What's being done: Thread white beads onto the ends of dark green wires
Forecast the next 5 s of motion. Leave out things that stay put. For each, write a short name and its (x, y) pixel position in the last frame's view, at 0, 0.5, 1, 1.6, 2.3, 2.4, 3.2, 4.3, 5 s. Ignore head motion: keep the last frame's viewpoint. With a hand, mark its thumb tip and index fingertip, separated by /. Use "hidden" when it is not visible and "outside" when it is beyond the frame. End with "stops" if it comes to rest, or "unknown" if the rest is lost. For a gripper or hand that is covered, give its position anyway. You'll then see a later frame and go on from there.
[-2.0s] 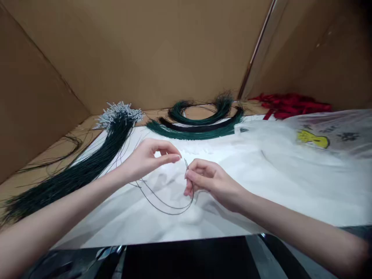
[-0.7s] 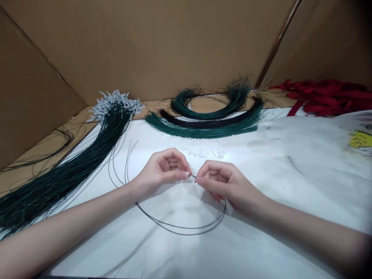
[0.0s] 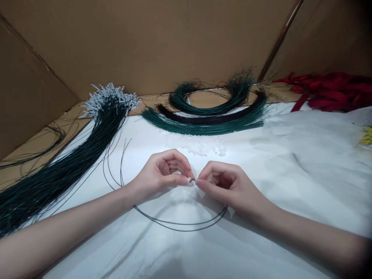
pair of dark green wires: (158, 222) (158, 221) (159, 220) (160, 220) (160, 220) (159, 220) (160, 220) (161, 228) (161, 231)
small white bead: (189, 180) (190, 180) (190, 180) (191, 181) (193, 183) (193, 183) (194, 185) (196, 185) hidden
left hand: (191, 184)/(188, 171) (191, 184)/(188, 170) (192, 184)/(189, 171) (193, 184)/(193, 178) (194, 186)/(194, 178) (194, 187)/(195, 177) (194, 188)/(196, 180) (195, 190)/(200, 176) (191, 185)/(197, 176)

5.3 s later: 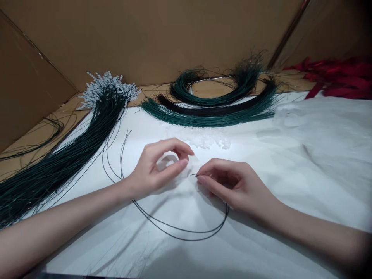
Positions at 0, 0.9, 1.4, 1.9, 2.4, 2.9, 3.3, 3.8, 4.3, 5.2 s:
pair of dark green wires: (157, 223) (157, 221) (158, 221) (158, 223) (159, 225) (160, 226) (160, 226) (161, 227) (162, 228) (164, 228)
small white bead: hidden (195, 150) (192, 170) (192, 172) (193, 174) (193, 176) stops
left hand: (188, 162)/(192, 158) (196, 153)/(194, 153) (193, 172)/(191, 170) (195, 174)/(192, 171) (196, 176)/(192, 172) (195, 179)/(191, 174) (196, 179)/(196, 172) (196, 177)/(194, 174) (194, 178)/(192, 176) (192, 180)/(191, 184)
right hand: (200, 179)/(199, 184) (202, 171)/(208, 181) (201, 173)/(204, 181) (200, 174)/(203, 182) (200, 175)/(204, 184) (199, 175)/(204, 185) (199, 175)/(203, 185) (199, 175)/(204, 186) (200, 175)/(205, 187) (201, 182)/(208, 191)

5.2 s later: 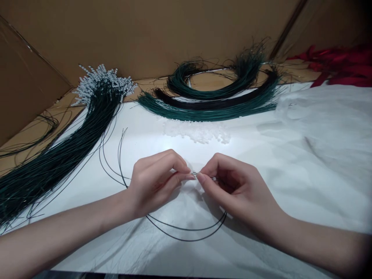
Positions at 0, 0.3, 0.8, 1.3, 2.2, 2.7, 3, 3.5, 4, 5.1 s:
left hand: (190, 176)/(188, 180) (191, 176)/(192, 180) (191, 177)/(189, 180) (191, 180)/(192, 185) (192, 184)/(192, 167) (193, 184)/(193, 167) (192, 185)/(195, 170) (190, 180)/(194, 169) (190, 181)/(199, 168) (181, 143)/(183, 142)
right hand: (198, 177)/(206, 187) (199, 178)/(207, 188) (199, 180)/(207, 189) (199, 181)/(207, 189) (198, 183)/(206, 192) (198, 184)/(205, 193) (198, 184)/(203, 193) (204, 178)/(197, 181) (201, 177)/(203, 176) (195, 175)/(198, 188)

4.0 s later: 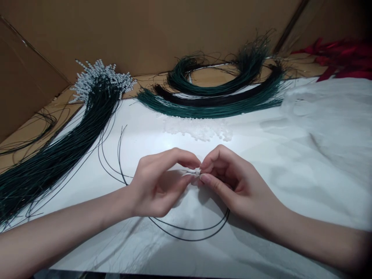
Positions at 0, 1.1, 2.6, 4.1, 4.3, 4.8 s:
pair of dark green wires: (161, 226) (153, 224) (159, 224) stops
left hand: (192, 180)/(201, 167) (183, 140)/(184, 139) (195, 171)/(195, 165) (197, 176)/(197, 166) stops
right hand: (203, 176)/(205, 174) (197, 174)/(200, 186) (200, 168)/(201, 178) (203, 171)/(205, 180) (202, 172)/(205, 181) (203, 174)/(207, 184)

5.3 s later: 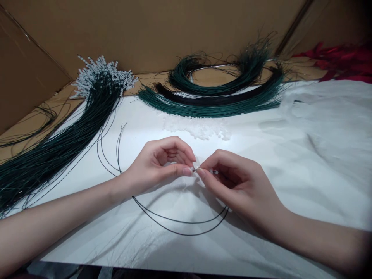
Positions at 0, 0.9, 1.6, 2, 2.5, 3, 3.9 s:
small white bead: (192, 170) (193, 169) (193, 170) (195, 170) (205, 171) hidden hidden
left hand: (193, 173)/(193, 162) (194, 174)/(192, 162) (192, 177)/(195, 165) (194, 175)/(197, 158) (194, 171)/(198, 156) (190, 156)/(194, 149) (190, 132)/(193, 137)
right hand: (201, 172)/(206, 184) (201, 171)/(205, 184) (200, 173)/(202, 183) (206, 174)/(204, 170) (202, 176)/(203, 172) (201, 173)/(202, 183) (198, 175)/(200, 182)

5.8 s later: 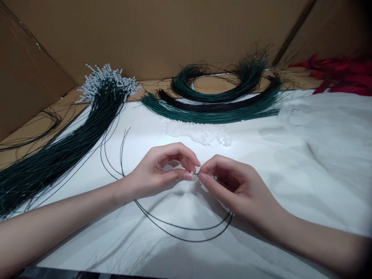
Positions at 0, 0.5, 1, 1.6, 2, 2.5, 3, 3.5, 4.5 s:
small white bead: (192, 174) (192, 176) (192, 177) (192, 179) (192, 179) (192, 180) (194, 181) stops
left hand: (195, 177)/(197, 170) (194, 180)/(197, 170) (195, 182)/(200, 162) (195, 184)/(198, 165) stops
right hand: (203, 176)/(201, 183) (202, 177)/(202, 184) (202, 180)/(205, 187) (203, 181)/(206, 190) (201, 182)/(205, 191) (201, 182)/(205, 190) (202, 184)/(206, 193) (202, 185)/(206, 194) (201, 182)/(205, 190)

